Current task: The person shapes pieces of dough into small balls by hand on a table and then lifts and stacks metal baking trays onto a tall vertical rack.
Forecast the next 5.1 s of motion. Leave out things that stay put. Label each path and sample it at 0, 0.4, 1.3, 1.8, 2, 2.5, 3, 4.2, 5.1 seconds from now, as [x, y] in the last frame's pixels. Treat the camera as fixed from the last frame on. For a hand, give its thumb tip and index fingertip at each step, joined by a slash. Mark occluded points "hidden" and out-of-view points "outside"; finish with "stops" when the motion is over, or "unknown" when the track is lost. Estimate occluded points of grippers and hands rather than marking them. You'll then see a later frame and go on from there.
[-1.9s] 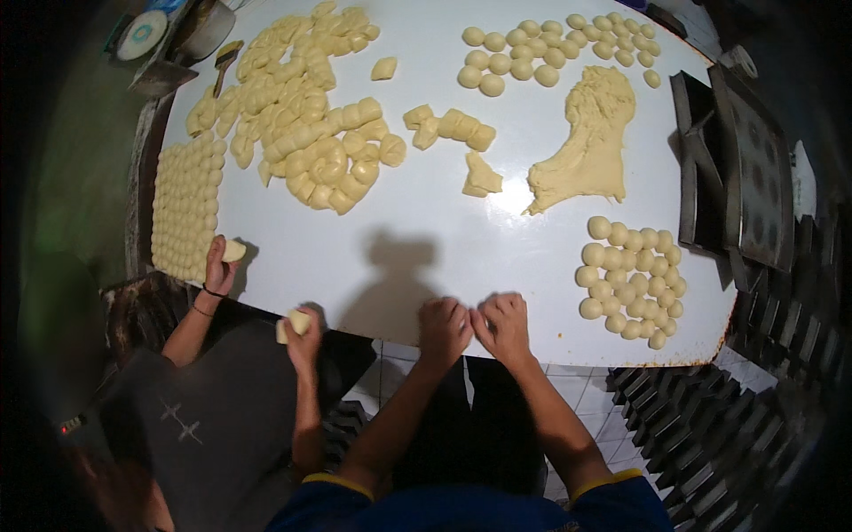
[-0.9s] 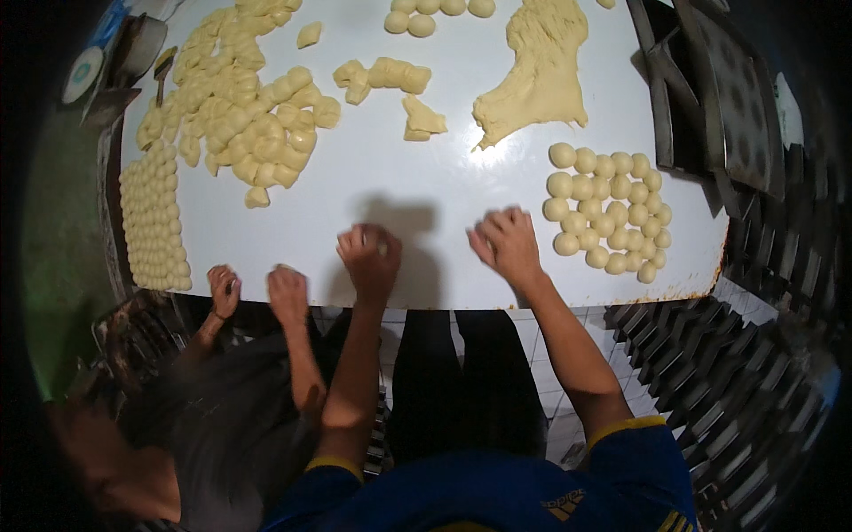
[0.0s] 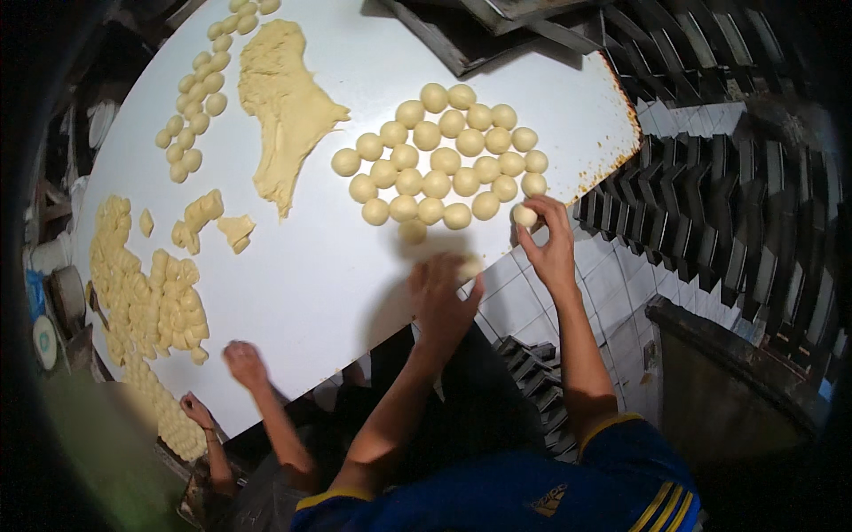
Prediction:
small dough piece: [524, 214] [475, 209] [469, 236] stops
small dough piece: [237, 233] [237, 233] [245, 311] [289, 326] [293, 332] [301, 345] hidden hidden hidden
small dough piece: [213, 203] [213, 203] [213, 203] [318, 301] [377, 306] hidden hidden hidden hidden
left hand: [476, 278]/[461, 258] [393, 265]/[372, 249] [241, 301]/[241, 290] [297, 323]/[289, 325] [320, 334]/[310, 335] [303, 326]/[294, 328] [314, 312]/[306, 312] [304, 309]/[293, 309] [324, 306]/[315, 309]
right hand: [525, 227]/[531, 204] [496, 224]/[493, 205] [222, 236]/[208, 196] [318, 305]/[318, 291] [382, 306]/[374, 295] [330, 278]/[331, 274] [314, 292]/[317, 287] [322, 270]/[325, 267] [315, 294]/[320, 290]

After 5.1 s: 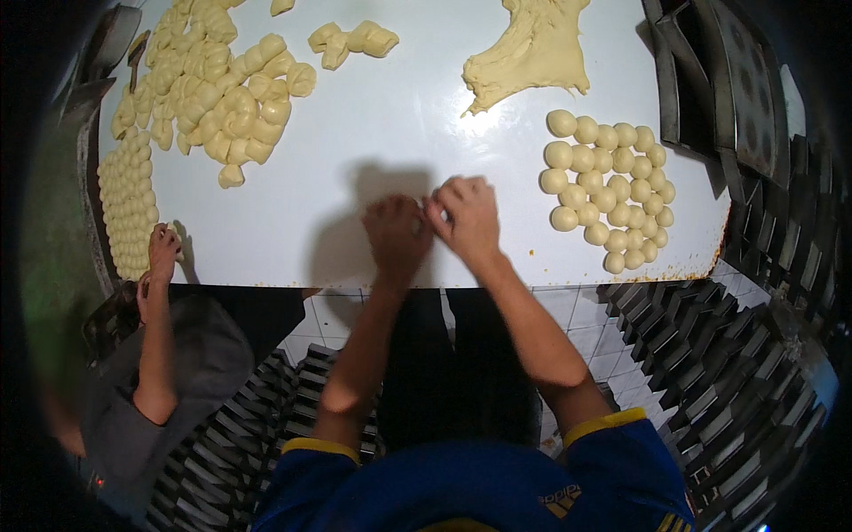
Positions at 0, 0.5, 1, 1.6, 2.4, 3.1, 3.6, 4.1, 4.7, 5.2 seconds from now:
small dough piece: hidden hidden [391, 233] [573, 259] hidden hidden hidden hidden hidden hidden
small dough piece: hidden hidden [473, 225] [613, 262] hidden hidden hidden hidden hidden hidden
small dough piece: [381, 43] [381, 43] [381, 43] [381, 43] [389, 49] [518, 236] hidden hidden hidden hidden
small dough piece: [363, 36] [363, 36] [363, 36] [363, 36] [369, 43] [373, 246] hidden hidden hidden hidden
left hand: [424, 216]/[415, 213] [428, 244]/[421, 242] [413, 234]/[407, 216] [568, 272]/[581, 250] [368, 50]/[387, 34] [393, 245]/[388, 234] [440, 263]/[434, 247] [707, 166]/[701, 156] [423, 204]/[417, 205] [428, 230]/[419, 229]
right hand: [435, 201]/[444, 202] [436, 240]/[448, 238] [454, 244]/[455, 226] [594, 270]/[615, 256] [548, 251]/[554, 237] [517, 234]/[515, 220] [466, 265]/[467, 244] [501, 242]/[505, 212] [435, 206]/[446, 207] [428, 228]/[439, 229]

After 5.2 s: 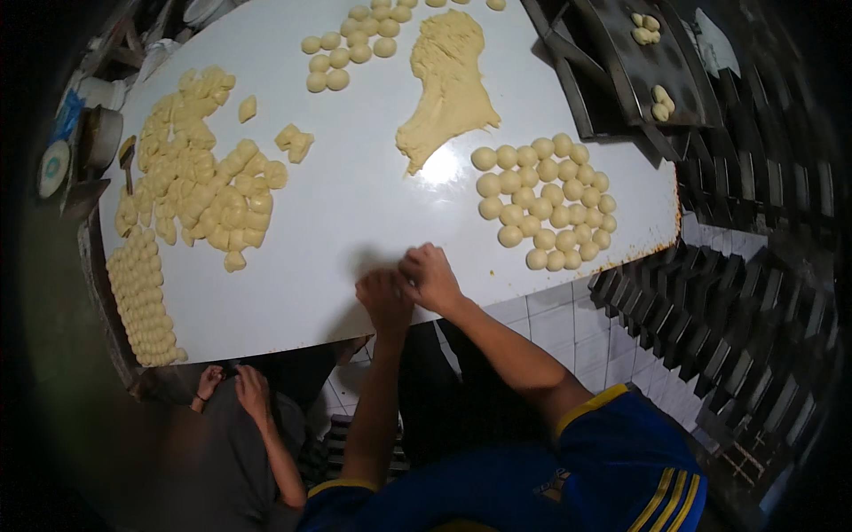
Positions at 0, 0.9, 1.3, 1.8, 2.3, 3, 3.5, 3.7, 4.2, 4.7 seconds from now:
small dough piece: hidden hidden [451, 267] [453, 192] hidden hidden hidden hidden [449, 266] [577, 272]
small dough piece: hidden hidden hidden [431, 294] hidden hidden hidden [361, 289] [375, 287] [521, 207]
left hand: [402, 277]/[394, 277] [391, 270]/[381, 255] [413, 178]/[419, 158] [434, 295]/[430, 289] [395, 287]/[386, 287] [390, 265]/[382, 263] [395, 276]/[388, 272] [375, 281]/[370, 278] [383, 292]/[374, 271] [531, 228]/[525, 198]
right hand: [401, 274]/[409, 273] [418, 265]/[421, 255] [448, 269]/[445, 257] [450, 195]/[448, 179] [421, 254]/[431, 254] [420, 254]/[424, 250] [410, 273]/[413, 267] [442, 261]/[447, 257] [454, 277]/[452, 256] [548, 289]/[570, 271]

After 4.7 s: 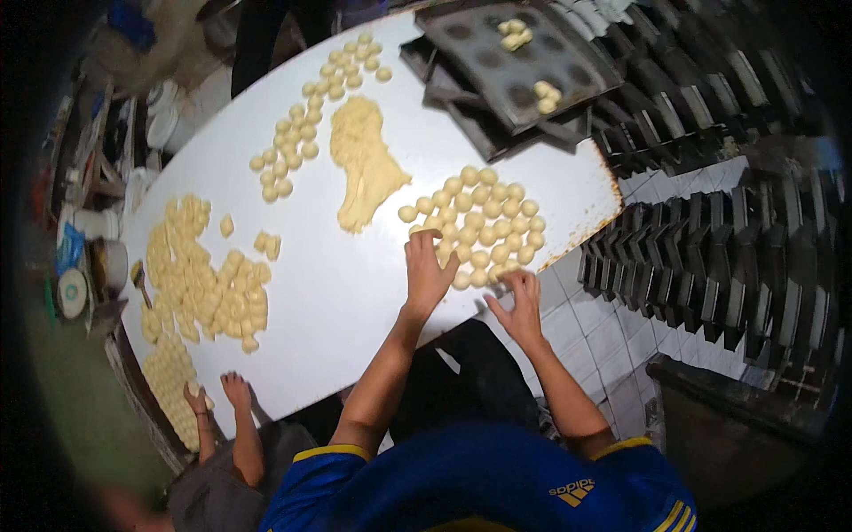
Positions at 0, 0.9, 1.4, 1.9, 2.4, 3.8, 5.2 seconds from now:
square metal baking tray: [519, 60] [540, 69] [696, 14] hidden hidden hidden hidden
square metal baking tray: [479, 104] [479, 104] [479, 104] [479, 104] [479, 104] [495, 74] hidden
left hand: [455, 256]/[441, 235] [477, 117]/[482, 125] [549, 207]/[544, 201] unknown
right hand: [491, 299]/[504, 278] [640, 320]/[643, 316] unknown

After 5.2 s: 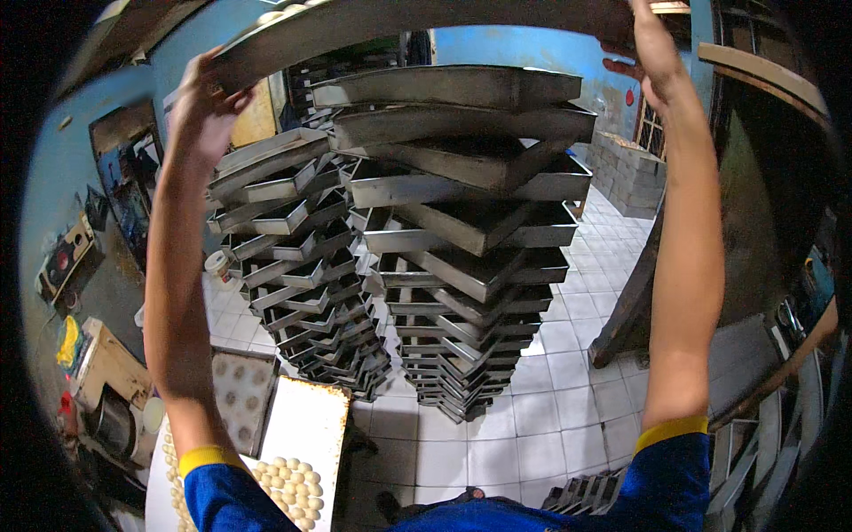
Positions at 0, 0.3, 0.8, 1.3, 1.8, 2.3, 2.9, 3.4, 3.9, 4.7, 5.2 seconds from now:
square metal baking tray: [413, 24] [465, 51] [448, 44] [448, 44] [448, 44] [448, 44] [448, 44] [448, 44] [448, 44] hidden hidden
square metal baking tray: [237, 399] [237, 399] [237, 399] [237, 399] [181, 379] [164, 373] [99, 330] [238, 182] outside hidden hidden
tall stack of metal trays: [466, 246] [466, 246] [466, 246] [466, 246] [466, 246] [466, 246] [466, 246] [466, 246] [466, 246] [466, 246] [486, 269]
left hand: [214, 64]/[224, 56] [329, 39]/[336, 65] [321, 364]/[326, 356] [298, 422]/[298, 423] [251, 448]/[247, 460] [243, 444]/[238, 447] [233, 493]/[224, 477] [157, 385]/[149, 366] outside [296, 198]/[285, 180] [389, 289]/[386, 280]
right hand: outside/[592, 3] [604, 38]/[594, 51] [625, 315]/[591, 325] [509, 443]/[503, 439] [463, 439]/[465, 440] [453, 447]/[456, 448] [277, 339]/[290, 318] [304, 7]/outside outside [651, 118]/[642, 79] unknown

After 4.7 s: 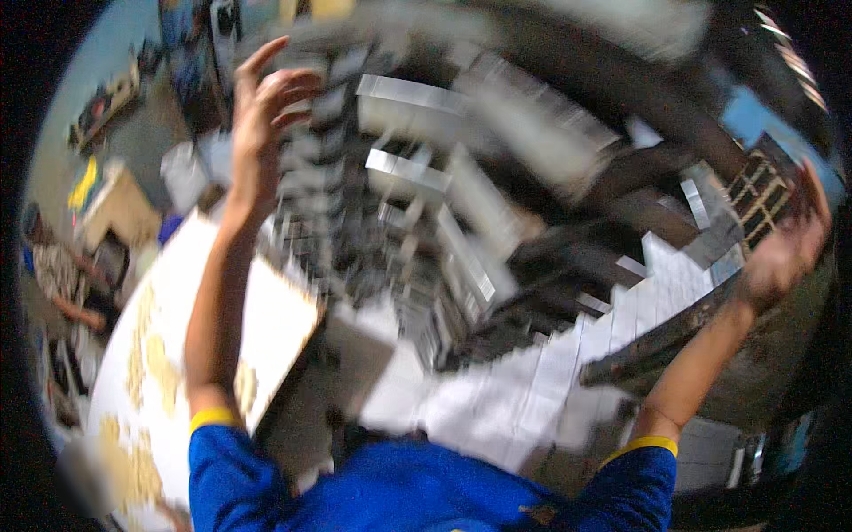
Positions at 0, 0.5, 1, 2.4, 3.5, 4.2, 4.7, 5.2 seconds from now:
tall stack of metal trays: [519, 199] [532, 251] [503, 210] [566, 144] [522, 190] stops
left hand: [286, 77]/[296, 49] [403, 217]/[407, 203] [410, 235]/[415, 203] [457, 230]/[454, 229] [377, 397]/[377, 401] [382, 444]/[382, 446] [346, 455]/[347, 456] [346, 474]/[350, 474]

